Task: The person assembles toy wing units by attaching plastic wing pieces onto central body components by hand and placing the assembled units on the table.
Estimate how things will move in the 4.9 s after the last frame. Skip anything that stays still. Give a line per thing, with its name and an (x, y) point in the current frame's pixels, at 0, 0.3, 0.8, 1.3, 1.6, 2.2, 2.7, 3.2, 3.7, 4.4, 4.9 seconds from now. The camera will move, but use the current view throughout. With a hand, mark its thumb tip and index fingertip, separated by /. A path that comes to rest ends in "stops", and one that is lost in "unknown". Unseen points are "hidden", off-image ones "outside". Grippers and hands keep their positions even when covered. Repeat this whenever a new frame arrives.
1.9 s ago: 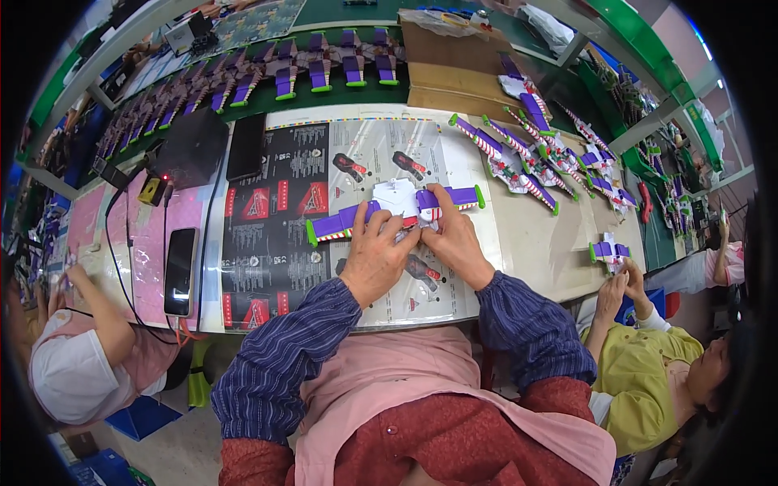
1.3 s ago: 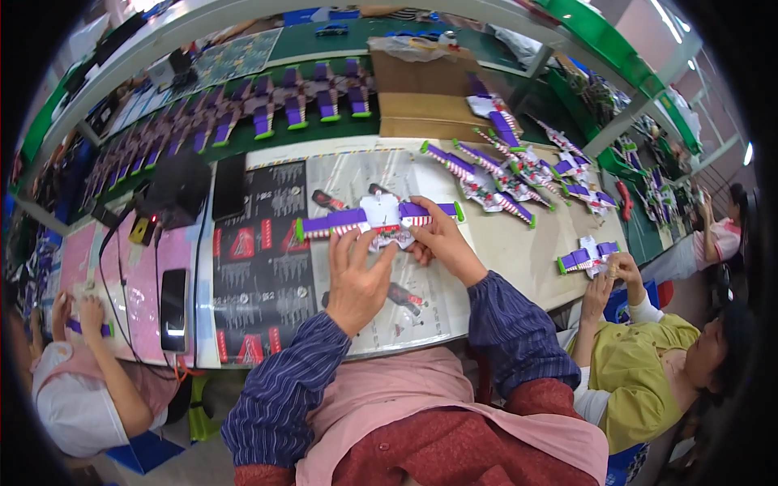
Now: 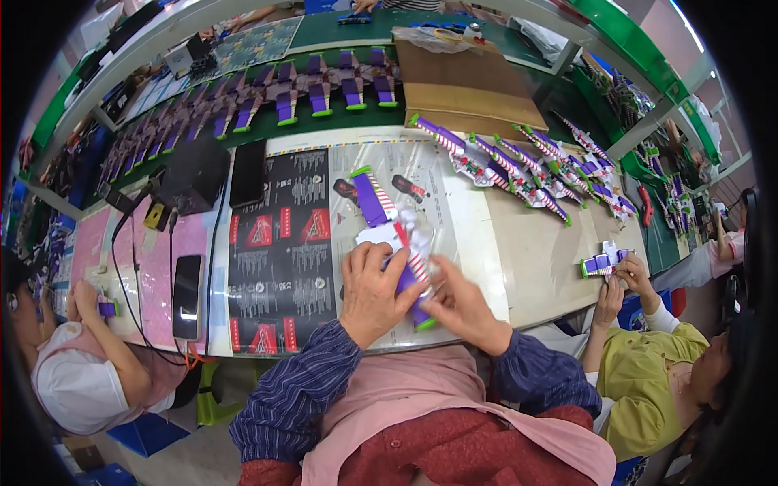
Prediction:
left hand: (411, 285)/(405, 252) (378, 300)/(389, 269) (375, 275)/(372, 268) (394, 269)/(392, 269) (397, 273)/(398, 268) (395, 276)/(397, 269) (386, 286)/(395, 276) (387, 297)/(397, 274) (385, 292)/(394, 279) (402, 288)/(419, 264) (407, 285)/(419, 263)
right hand: (426, 301)/(432, 260) (430, 297)/(419, 270) (412, 278)/(402, 264) (420, 294)/(400, 277) (413, 291)/(401, 276) (408, 272)/(408, 267) (408, 276)/(405, 271) (418, 281)/(411, 271) (424, 288)/(416, 266) (432, 259)/(434, 255) (440, 252)/(442, 245)

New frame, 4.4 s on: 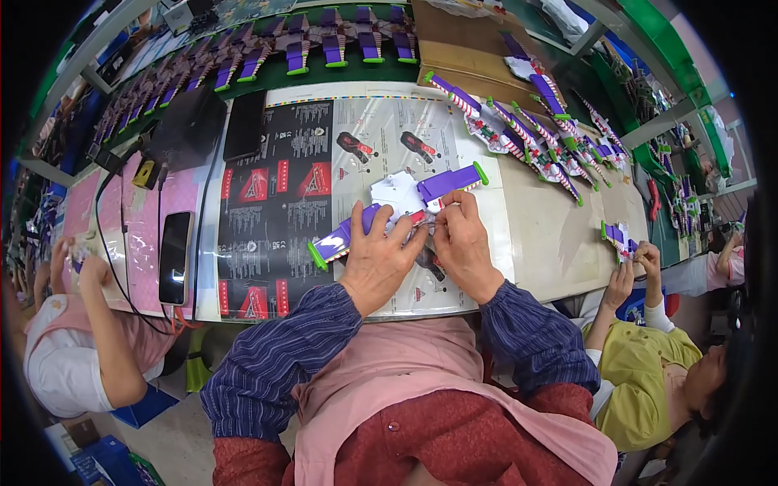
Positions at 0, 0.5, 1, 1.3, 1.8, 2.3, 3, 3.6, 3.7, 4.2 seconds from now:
purple and white toy wing unit: (400, 200) (397, 202) (394, 204) (393, 205) (393, 204) (392, 204) (398, 198) (443, 129) (433, 124) (433, 124)
purple and white toy wing unit: hidden hidden hidden hidden hidden hidden (498, 55) (498, 55) (498, 55) (476, 47)
left hand: (404, 253)/(425, 229) (411, 251)/(426, 227) (412, 250)/(426, 225) (413, 251)/(429, 226) (414, 250)/(425, 224) (413, 250)/(425, 224) (409, 250)/(428, 223) (380, 222)/(399, 195) (382, 223)/(401, 195) (386, 225)/(402, 197)
right hand: (439, 225)/(441, 221) (448, 218)/(451, 211) (442, 232)/(436, 218) (444, 230)/(437, 217) (446, 223)/(439, 216) (445, 215)/(434, 171) (438, 216)/(429, 169) (452, 158)/(469, 128) (511, 104)/(544, 88) (497, 63)/(501, 59)

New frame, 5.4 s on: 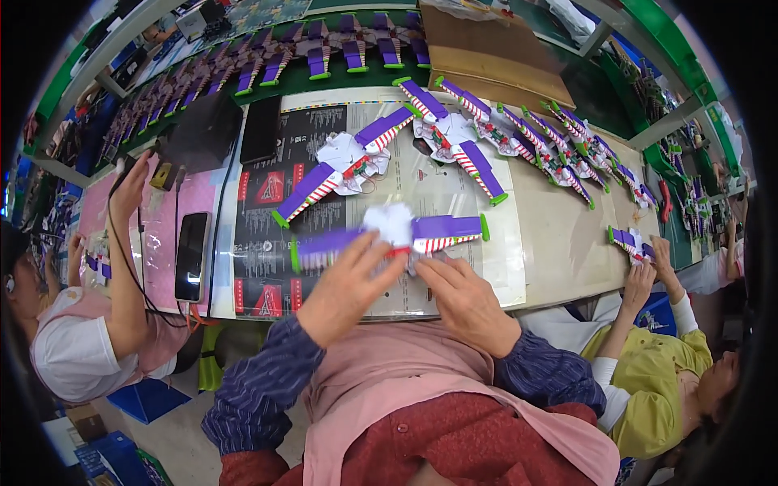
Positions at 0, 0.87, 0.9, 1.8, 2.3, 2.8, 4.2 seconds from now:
purple and white toy wing unit: (393, 231) (407, 207) (407, 207) (410, 207) (410, 207) (400, 210) (411, 213)
left hand: (379, 281)/(405, 258) (387, 258)/(385, 255) (388, 257)/(386, 254) (406, 252)/(408, 243) (397, 257)/(403, 246) (391, 272)/(407, 250) (413, 264)/(432, 242)
right hand: (444, 292)/(422, 265) (434, 271)/(419, 248) (435, 273)/(418, 250) (418, 244)/(419, 244) (420, 251)/(417, 245) (421, 251)/(421, 244) (448, 240)/(449, 235)

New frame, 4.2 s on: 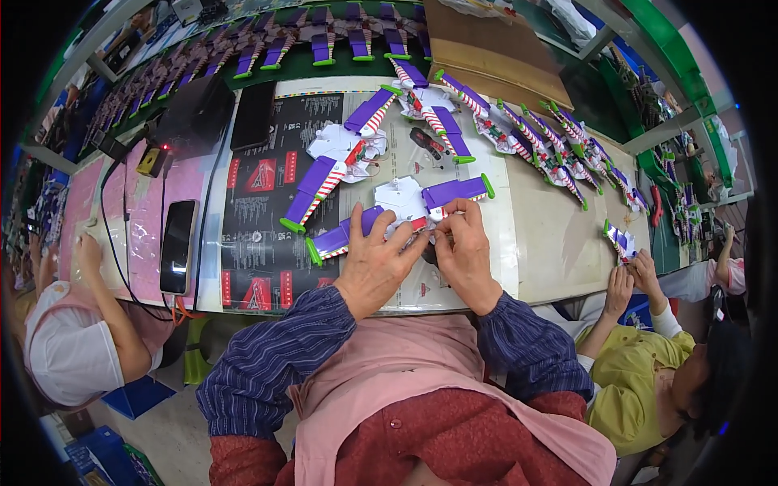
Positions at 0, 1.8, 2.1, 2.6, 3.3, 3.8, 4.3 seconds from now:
purple and white toy wing unit: (402, 205) (401, 204) (401, 204) (401, 203) (405, 201) (406, 199) (468, 211)
left hand: (404, 258)/(425, 236) (410, 252)/(429, 228) (413, 253)/(426, 231) (411, 256)/(427, 233) (407, 253)/(428, 232) (401, 248)/(424, 231) (330, 201)/(345, 174)
right hand: (441, 234)/(442, 229) (444, 238)/(442, 225) (444, 240)/(443, 228) (443, 225)/(436, 178) (443, 229)/(436, 183) (435, 223)/(437, 188) (509, 196)/(498, 176)

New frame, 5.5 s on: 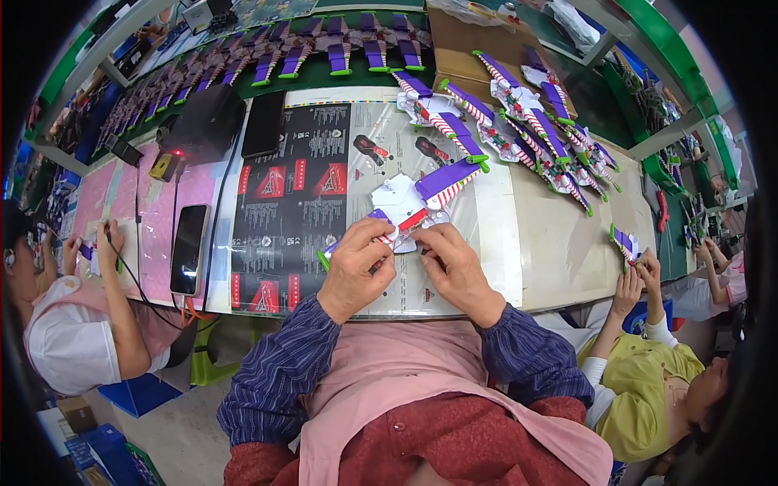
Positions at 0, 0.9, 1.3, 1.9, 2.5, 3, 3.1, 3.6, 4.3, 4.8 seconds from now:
left hand: (387, 256)/(386, 251) (398, 248)/(402, 239) (399, 249)/(401, 241) (386, 268)/(399, 249) (389, 268)/(400, 246) (395, 261)/(399, 245) (404, 260)/(404, 244) (406, 259)/(426, 236) (413, 257)/(429, 233) (419, 257)/(430, 233)
right hand: (427, 257)/(418, 236) (411, 251)/(414, 241) (413, 245)/(412, 237) (413, 246)/(413, 241) (429, 268)/(414, 246) (432, 244)/(428, 224) (432, 247)/(429, 234) (442, 236)/(443, 231) (444, 231)/(448, 228) (453, 224)/(455, 216)

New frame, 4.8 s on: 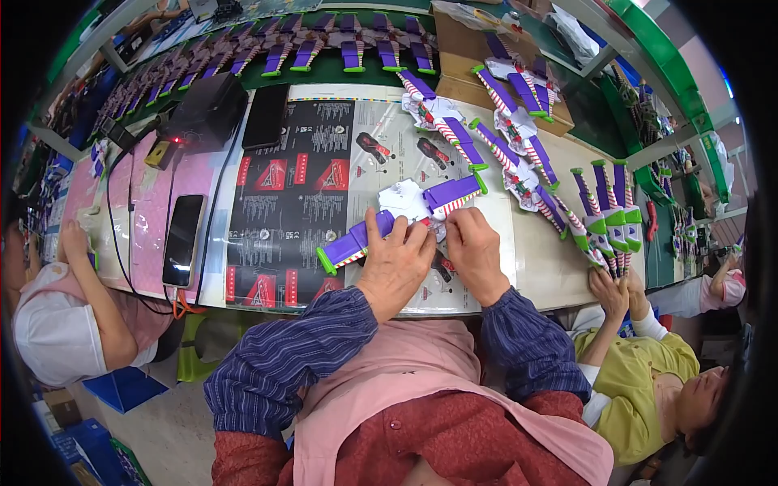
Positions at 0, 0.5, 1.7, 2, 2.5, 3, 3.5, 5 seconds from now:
purple and white toy wing unit: (406, 207) (407, 207) (408, 208) (409, 208) (410, 208) (411, 204) (403, 163) (524, 165)
purple and white toy wing unit: (540, 83) (540, 83) (540, 83) (540, 83) (540, 83) (540, 83) (540, 83) (449, 182)
purple and white toy wing unit: (506, 69) (506, 69) (506, 69) (506, 69) (506, 69) (506, 69) (506, 69) (362, 185)
left hand: (417, 256)/(428, 233) (417, 255)/(434, 234) (418, 257)/(432, 233) (418, 259)/(431, 235) (416, 260)/(431, 237) (414, 250)/(432, 234) (359, 201)/(373, 175) (403, 237)/(406, 214)
right hand: (451, 225)/(454, 217) (445, 236)/(442, 226) (449, 244)/(445, 229) (446, 235)/(444, 229) (447, 233)/(436, 193) (449, 239)/(445, 187) (382, 188)/(389, 133) (400, 281)/(415, 234)

